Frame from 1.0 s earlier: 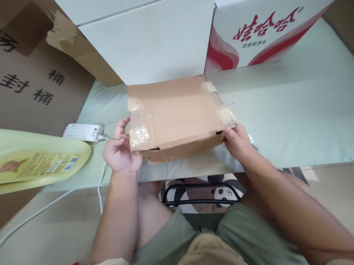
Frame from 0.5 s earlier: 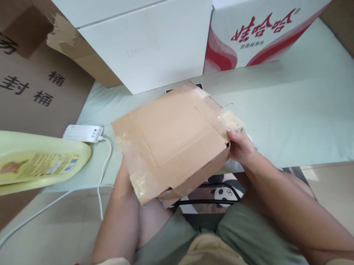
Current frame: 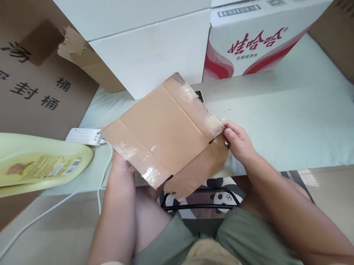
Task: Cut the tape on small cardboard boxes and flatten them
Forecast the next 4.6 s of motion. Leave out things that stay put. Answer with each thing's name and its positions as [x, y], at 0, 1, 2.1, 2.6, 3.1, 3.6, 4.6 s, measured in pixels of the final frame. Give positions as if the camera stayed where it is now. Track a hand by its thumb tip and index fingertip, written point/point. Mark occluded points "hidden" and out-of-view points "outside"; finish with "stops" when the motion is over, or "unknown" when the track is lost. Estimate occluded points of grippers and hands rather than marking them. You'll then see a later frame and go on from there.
small taped cardboard box: [166, 136] [170, 121] outside outside [345, 33] [317, 38] [317, 38]
left hand: [128, 129]/[137, 133] [137, 131]/[135, 128] [145, 123]/[151, 132] [162, 122]/[162, 133] [167, 130]/[164, 135] [173, 139]/[172, 150] [150, 204]/[159, 216]
right hand: [222, 128]/[214, 130] [223, 122]/[220, 123] outside [353, 73]/outside [291, 76]/[295, 74] outside/[184, 264] outside

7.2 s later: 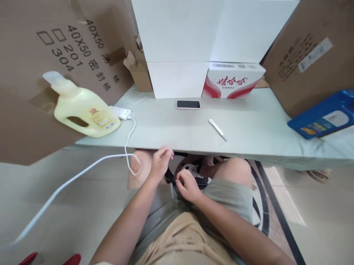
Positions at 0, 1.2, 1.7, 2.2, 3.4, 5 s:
small taped cardboard box: [139, 74] [132, 75] [132, 95] [183, 111] [181, 108] [182, 95]
left hand: [174, 148]/[172, 157] [132, 108]/[136, 117] [121, 115]/[125, 116] [159, 116]/[161, 116] [168, 107]/[167, 105] unknown
right hand: [177, 180]/[177, 182] [136, 80]/[137, 78] [155, 102]/[155, 106] [204, 124]/[207, 119] [204, 121]/[201, 117] [195, 124]/[190, 117]

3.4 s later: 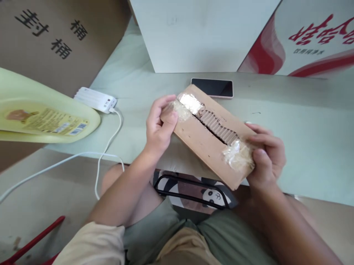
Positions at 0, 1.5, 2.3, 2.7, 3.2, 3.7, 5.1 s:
small taped cardboard box: [213, 136] hidden hidden hidden hidden hidden [194, 146]
white utility knife: [259, 143] [259, 143] [259, 143] [259, 143] [256, 138] [351, 108] [298, 160]
right hand: [253, 150]/[248, 141] [232, 150]/[218, 128] [243, 148]/[229, 142] [226, 155]/[218, 150] [255, 129]/[258, 123] [330, 111]/[320, 103] [288, 174]/[276, 161]

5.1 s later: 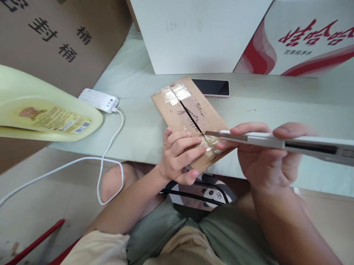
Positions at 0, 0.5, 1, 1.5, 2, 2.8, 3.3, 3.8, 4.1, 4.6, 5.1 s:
small taped cardboard box: [191, 121] [191, 121] [192, 120] [192, 120] [193, 120] [214, 131] [199, 135] [218, 170] stops
white utility knife: [288, 144] [284, 146] [298, 143] [305, 141] [312, 136] [321, 130] [261, 146] [305, 160] [256, 164] [264, 175] [330, 150]
left hand: [195, 174]/[209, 151] [194, 174]/[207, 152] [195, 175]/[209, 151] [194, 175]/[209, 151] [194, 174]/[209, 150] [216, 196]/[221, 178] [165, 117]/[160, 96] [191, 136]/[188, 121] [189, 135]/[188, 122] [188, 134]/[187, 123] [185, 133]/[187, 121]
right hand: [275, 151]/[266, 142] [262, 155]/[260, 143] [271, 154]/[267, 142] [282, 154]/[274, 139] [303, 149]/[274, 136] [301, 129]/[292, 126] [237, 148]/[242, 145] [284, 155]/[271, 152] [223, 154]/[222, 151] [228, 157]/[228, 161] [240, 143]/[240, 137]

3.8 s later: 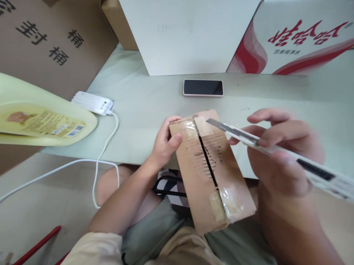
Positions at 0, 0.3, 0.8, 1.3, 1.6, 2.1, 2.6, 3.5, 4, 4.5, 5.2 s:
small taped cardboard box: [210, 169] [206, 170] [206, 171] [207, 171] [204, 171] [216, 173] [205, 173] [185, 170] [194, 124] [200, 120] [194, 116]
white utility knife: [285, 157] [241, 162] [249, 173] [314, 147] [246, 124] [263, 131] stops
left hand: [183, 137]/[181, 122] [181, 136]/[181, 123] [179, 135]/[181, 124] [176, 134]/[180, 122] [170, 130]/[174, 121] [198, 155]/[181, 119] [200, 164]/[189, 120] [165, 149]/[156, 104] [162, 125]/[156, 108] [146, 118]/[152, 116] [139, 129]/[152, 130]
right hand: [265, 153]/[256, 151] [212, 153]/[211, 151] [217, 156]/[217, 160] [232, 142]/[232, 136] [238, 124]/[243, 115] [218, 159]/[212, 128] [219, 190]/[199, 161] [216, 142]/[210, 135] [227, 133]/[229, 116] [243, 146]/[219, 122] [249, 125]/[224, 117]

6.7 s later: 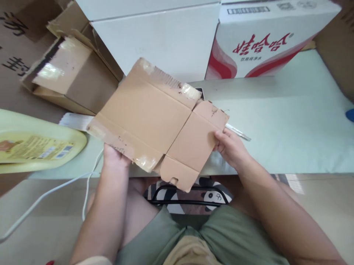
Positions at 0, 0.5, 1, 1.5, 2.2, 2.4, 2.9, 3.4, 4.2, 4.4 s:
small taped cardboard box: [158, 124] [164, 112] [269, 67] outside [299, 63] stops
left hand: [114, 119]/[125, 121] [128, 126]/[128, 122] [143, 128]/[144, 125] [142, 118]/[139, 138] [140, 130]/[143, 123] [143, 131]/[145, 127] [134, 145]/[158, 134] [150, 154]/[174, 137] [140, 149]/[169, 144] [138, 147]/[168, 143]
right hand: [212, 131]/[212, 132] [206, 140]/[208, 146] unknown

